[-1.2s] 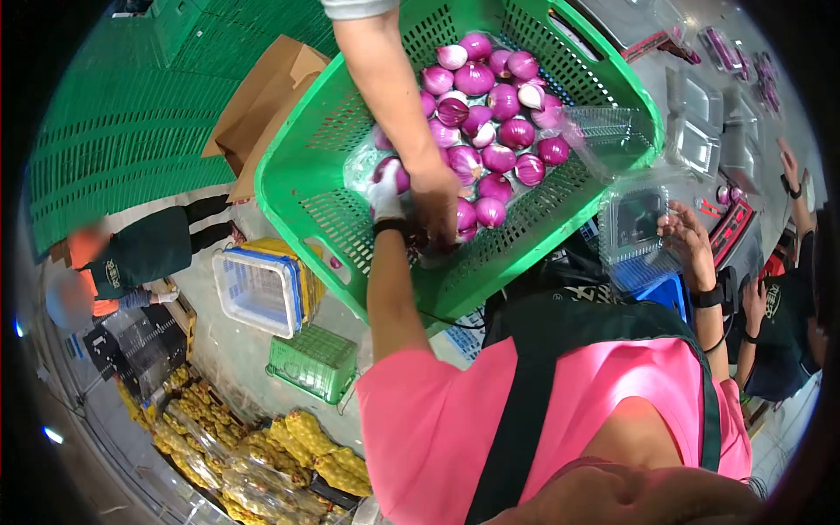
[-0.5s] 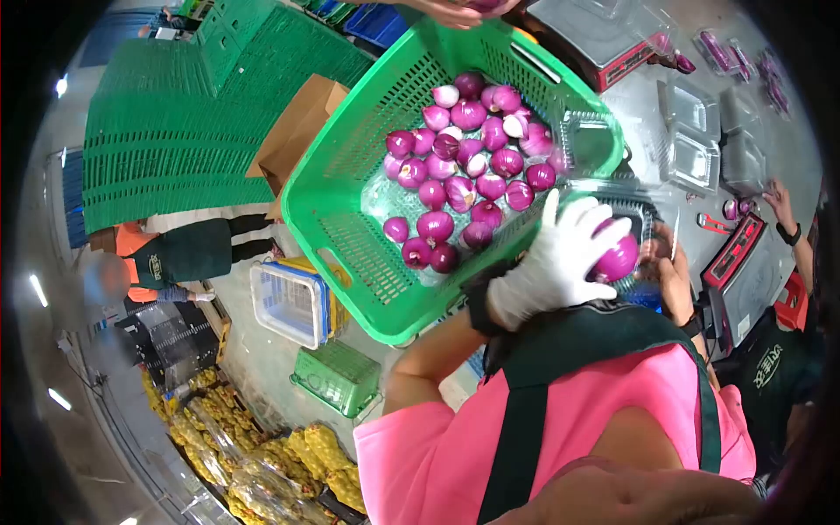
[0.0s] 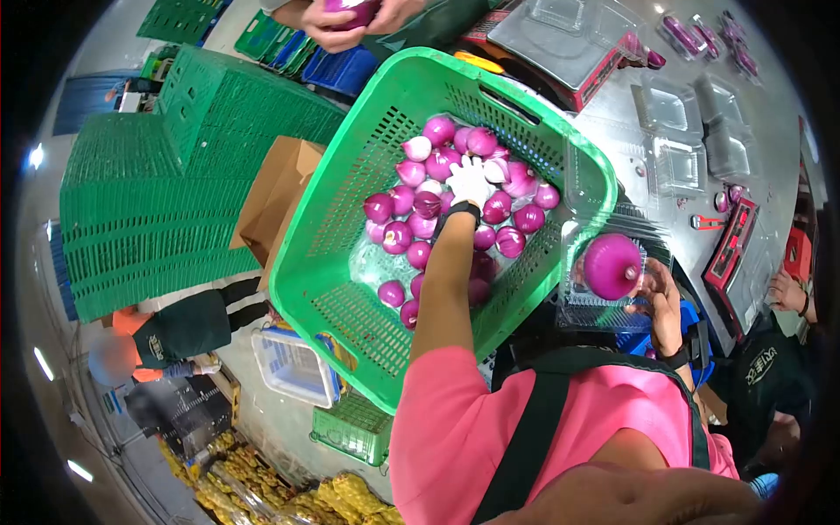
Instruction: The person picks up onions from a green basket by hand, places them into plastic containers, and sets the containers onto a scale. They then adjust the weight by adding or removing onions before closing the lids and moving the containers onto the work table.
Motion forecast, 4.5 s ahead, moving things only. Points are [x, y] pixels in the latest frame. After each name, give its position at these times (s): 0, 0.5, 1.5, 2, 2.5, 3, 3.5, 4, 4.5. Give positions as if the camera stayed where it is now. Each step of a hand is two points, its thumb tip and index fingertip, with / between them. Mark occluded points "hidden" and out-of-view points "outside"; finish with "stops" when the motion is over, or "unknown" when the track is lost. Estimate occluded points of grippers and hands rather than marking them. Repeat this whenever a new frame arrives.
clear plastic clamshell container: [604, 269] [595, 246] [586, 246] [576, 239] [578, 240] [604, 243] [773, 138] [751, 114] [751, 114]
peeled red onion: [612, 265] [598, 238] [595, 244] [590, 248] [586, 233] [603, 238] [770, 148] [749, 125] [749, 125]
peeled red onion: hidden [477, 228] [580, 248] [547, 234] [550, 243] [579, 250] [768, 125] [750, 103] [750, 103]
left hand: [493, 190]/[477, 159] [473, 256]/[459, 204] [592, 288]/[625, 232] [492, 171]/[501, 158] [555, 295]/[549, 252] [565, 303]/[570, 319] [726, 169]/[721, 162] [739, 174]/[741, 166] [752, 161]/[747, 160]
right hand: [650, 293]/[647, 260] [652, 270]/[645, 243] [645, 278]/[640, 229] [635, 277]/[626, 231] [654, 283]/[646, 283] [677, 270]/[666, 286] [795, 176]/[792, 178] [757, 128]/[753, 125] [791, 153]/[792, 149]

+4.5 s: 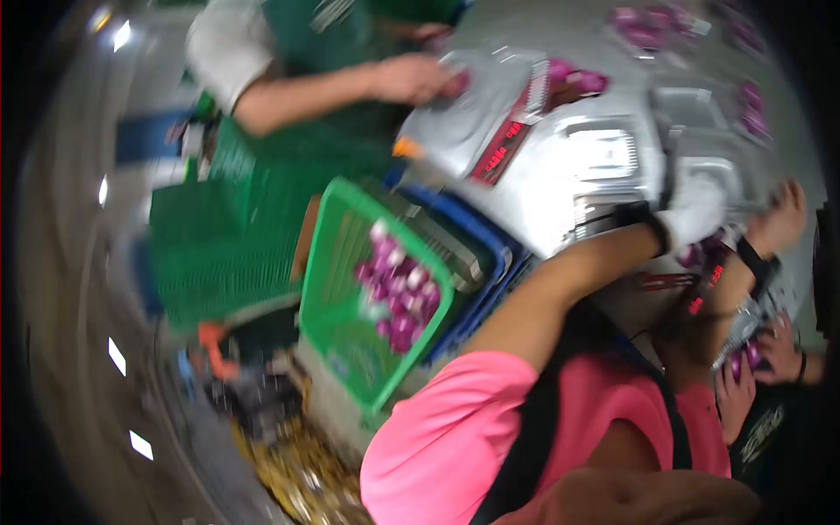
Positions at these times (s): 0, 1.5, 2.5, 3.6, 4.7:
clear plastic clamshell container: [706, 177] [465, 307] [476, 299] [454, 303] [421, 307]
peeled red onion: hidden [400, 230] [382, 334] [417, 312] [416, 317]
peeled red onion: hidden hidden hidden [364, 342] [393, 332]
left hand: [712, 208]/[707, 206] [418, 238]/[400, 222] [400, 347]/[364, 316] [378, 362]/[343, 322] [385, 348]/[383, 334]
right hand: [784, 187]/[788, 177] [445, 347]/[464, 309] [462, 336]/[460, 295] [452, 335]/[456, 296] [452, 334]/[462, 340]

